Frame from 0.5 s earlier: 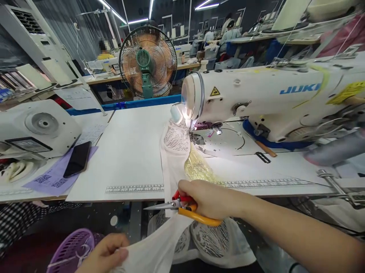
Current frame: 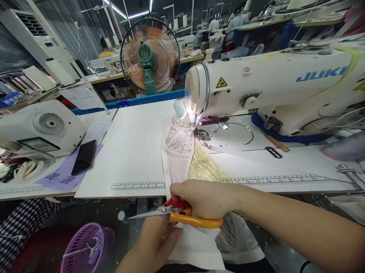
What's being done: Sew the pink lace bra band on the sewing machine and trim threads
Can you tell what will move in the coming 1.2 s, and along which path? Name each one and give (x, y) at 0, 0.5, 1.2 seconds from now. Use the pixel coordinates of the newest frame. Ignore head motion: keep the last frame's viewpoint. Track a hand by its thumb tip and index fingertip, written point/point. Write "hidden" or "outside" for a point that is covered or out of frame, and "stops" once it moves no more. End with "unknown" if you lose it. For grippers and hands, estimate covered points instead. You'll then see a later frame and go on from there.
orange and red handled scissors: (176, 215) (172, 203) (170, 206)
pale pink lace bra band: (191, 243) (183, 231) (181, 231)
left hand: (175, 231)/(181, 226) (175, 214)/(170, 222) (178, 213)/(177, 218)
right hand: (186, 221)/(182, 206) (186, 211)/(182, 195) (180, 213)/(178, 200)

